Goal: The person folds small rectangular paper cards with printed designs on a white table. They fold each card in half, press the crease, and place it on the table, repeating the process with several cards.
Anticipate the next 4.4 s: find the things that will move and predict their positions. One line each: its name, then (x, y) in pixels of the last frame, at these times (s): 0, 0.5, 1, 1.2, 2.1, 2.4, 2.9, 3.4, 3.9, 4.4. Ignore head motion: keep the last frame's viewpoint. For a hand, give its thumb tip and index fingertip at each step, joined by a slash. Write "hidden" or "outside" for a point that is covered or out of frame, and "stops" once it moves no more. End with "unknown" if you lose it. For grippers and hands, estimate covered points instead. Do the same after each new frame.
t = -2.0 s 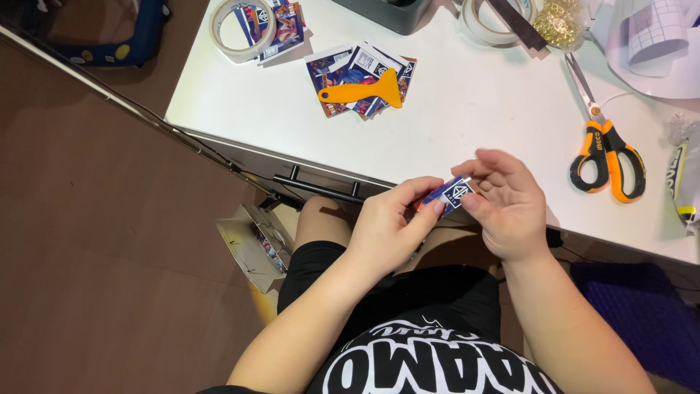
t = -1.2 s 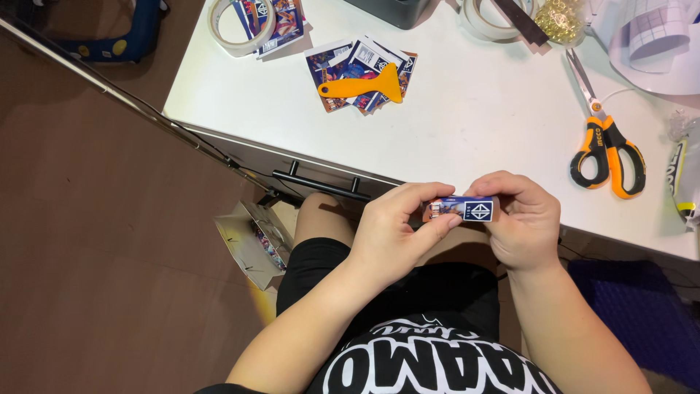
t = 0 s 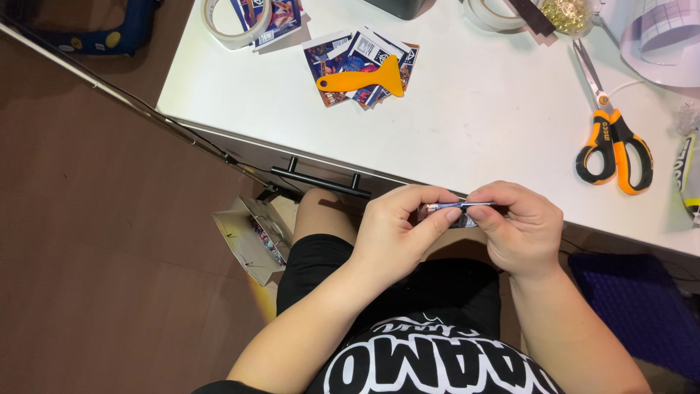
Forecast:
printed paper card with a portrait: (459, 211) (458, 209) (463, 207) (462, 209) (458, 165) (451, 156) stops
left hand: (455, 212)/(455, 199) (453, 206)/(453, 197) (451, 204)/(451, 190) (449, 198)/(451, 191) (455, 145)/(447, 121) (446, 168)/(449, 157) (445, 180)/(449, 165) (445, 182)/(448, 166) (444, 183)/(447, 166) (447, 190)/(464, 163)
right hand: (468, 205)/(472, 199) (467, 204)/(472, 198) (481, 200)/(488, 196) (479, 202)/(486, 200) (470, 168)/(470, 145) (465, 167)/(462, 151) (461, 172)/(454, 147) (463, 170)/(455, 145) (461, 169)/(454, 148) (469, 166)/(451, 150)

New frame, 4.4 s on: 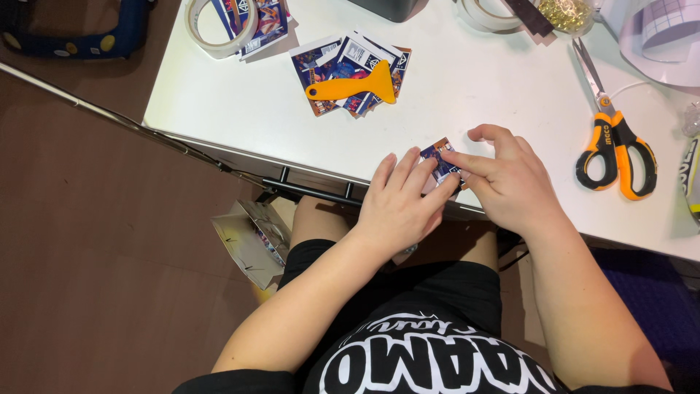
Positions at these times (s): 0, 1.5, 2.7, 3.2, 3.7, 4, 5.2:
printed paper card with a portrait: (443, 165) (450, 165) (446, 160) (451, 163) (452, 164) (450, 165) (456, 225)
left hand: (443, 198)/(460, 171) (441, 191)/(452, 179) (434, 202)/(460, 166) (440, 198)/(455, 174) (450, 200)/(454, 174) (454, 199)/(456, 173) (455, 184)/(447, 196)
right hand: (465, 172)/(447, 156) (464, 152)/(463, 147) (469, 180)/(465, 168) (467, 164)/(464, 157) (451, 137)/(462, 138) (481, 184)/(492, 179) (459, 203)/(454, 209)

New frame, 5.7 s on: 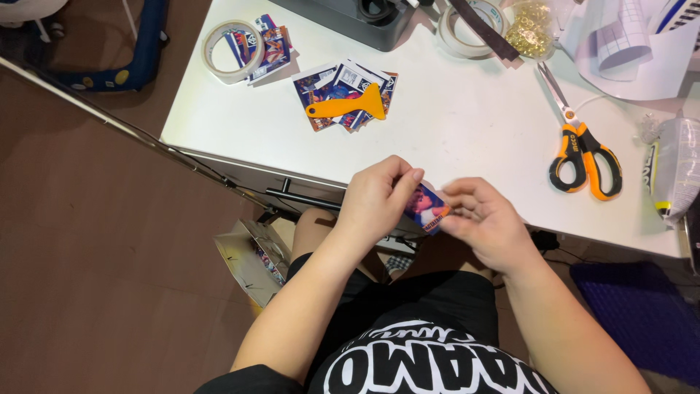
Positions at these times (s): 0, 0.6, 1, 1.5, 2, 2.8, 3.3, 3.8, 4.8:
printed paper card with a portrait: (427, 207) (427, 156) (424, 163) (424, 184) (424, 179) (436, 91) (436, 78) (435, 76) (431, 70)
left hand: (420, 171)/(416, 182) (429, 190)/(424, 175) (423, 200)/(422, 178) (410, 200)/(414, 195) (398, 159)/(395, 141) (440, 154)/(441, 119) (463, 148)/(449, 109) (456, 145)/(446, 116) (455, 142)/(440, 104)
right hand: (442, 215)/(445, 196) (434, 192)/(426, 156) (434, 207)/(438, 150) (430, 217)/(434, 165) (448, 185)/(447, 172) (455, 95)/(455, 88) (467, 60)/(470, 46) (450, 75)/(451, 60) (463, 63)/(462, 52)

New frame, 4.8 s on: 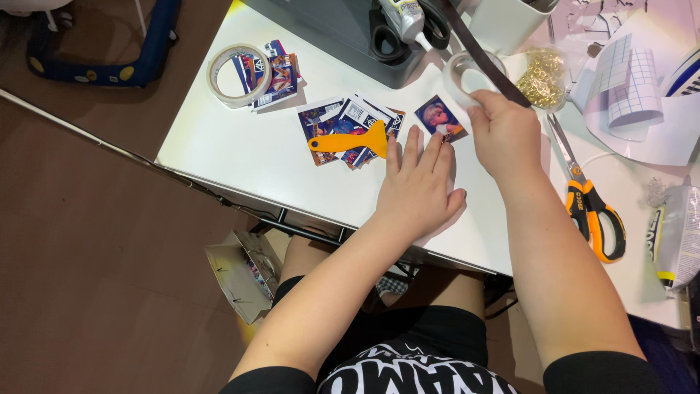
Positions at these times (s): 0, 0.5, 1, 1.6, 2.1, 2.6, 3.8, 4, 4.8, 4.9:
printed paper card with white label and back: (360, 128) (360, 128) (363, 125) (329, 139) (416, 219) (447, 267) (460, 301) (462, 302) (460, 290) (456, 281)
orange plastic scraper: (353, 141) (353, 141) (370, 146) (387, 138) (392, 142) stops
roll of white tape: (476, 80) (463, 93) stops
left hand: (460, 190)/(448, 148) (445, 186)/(442, 149) (369, 177)/(364, 152) (302, 142)/(304, 141) (350, 197)/(385, 209) (441, 270)/(435, 242) (453, 297)/(455, 289) (448, 286)/(451, 280) (470, 261)/(471, 264) (467, 251)/(468, 257)
right hand: (474, 107)/(474, 96) (458, 123)/(452, 109) (383, 164)/(378, 139) (408, 144)/(414, 143) (431, 212)/(447, 192) (454, 309)/(468, 272) (459, 292)/(463, 287) (463, 292)/(469, 286) (476, 270)/(480, 277) (475, 271)/(480, 280)

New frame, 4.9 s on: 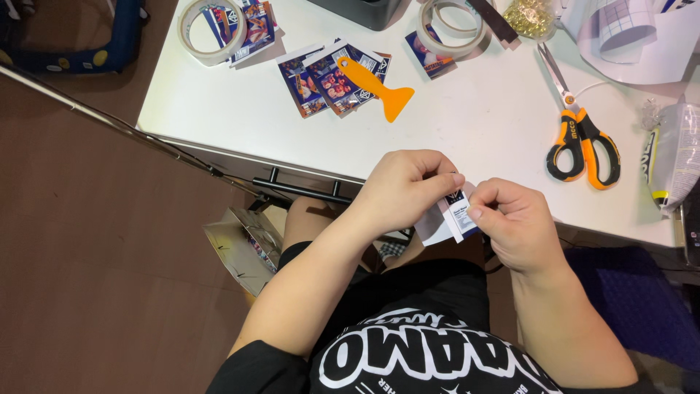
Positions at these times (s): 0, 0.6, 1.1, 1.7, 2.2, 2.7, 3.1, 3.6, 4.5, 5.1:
printed paper card with white label and back: (450, 217) (452, 157) (452, 156) (454, 156) (454, 156) (455, 155) (455, 156) (454, 155) (455, 154) (460, 208)
left hand: (457, 181)/(459, 188) (451, 167)/(453, 154) (452, 165)/(452, 157) (451, 167)/(451, 158) (460, 168)/(451, 155) (455, 171)/(451, 155) (454, 173)/(452, 155) (454, 171)/(451, 155) (452, 171)/(451, 152) (436, 179)/(447, 197)
right hand: (468, 206)/(473, 214) (471, 169)/(472, 170) (471, 179)/(477, 165) (471, 161)/(476, 162) (464, 165)/(484, 172) (472, 155)/(477, 148) (471, 133)/(475, 133) (478, 183)/(480, 183) (467, 134)/(474, 135) (454, 206)/(456, 188)

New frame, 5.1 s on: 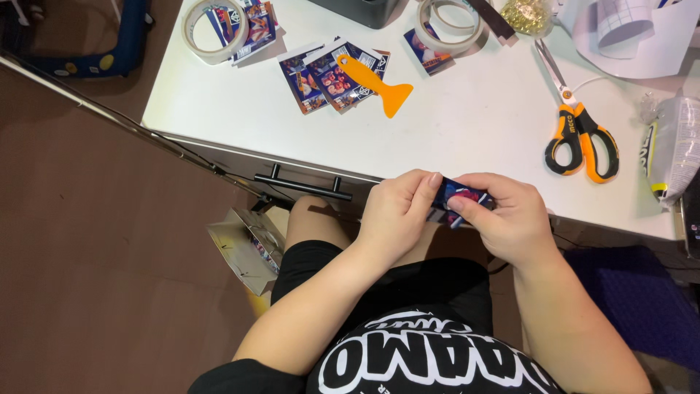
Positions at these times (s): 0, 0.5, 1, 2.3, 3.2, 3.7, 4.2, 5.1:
printed paper card with white label and back: (459, 202) (452, 235) (445, 233) (402, 204) (429, 229) (424, 189) (424, 214) (412, 215)
left hand: (435, 173)/(447, 191) (439, 193)/(436, 206) (429, 190)/(426, 206) (386, 176)/(389, 195) (405, 198)/(412, 212) (404, 203)/(407, 209) (427, 222)/(414, 208) (425, 223)/(389, 160)
right hand: (454, 202)/(456, 183) (447, 199)/(446, 221) (443, 205)/(443, 203) (386, 284)/(400, 185) (429, 224)/(436, 191) (428, 239)/(441, 197) (437, 214)/(440, 186) (436, 211)/(429, 197)

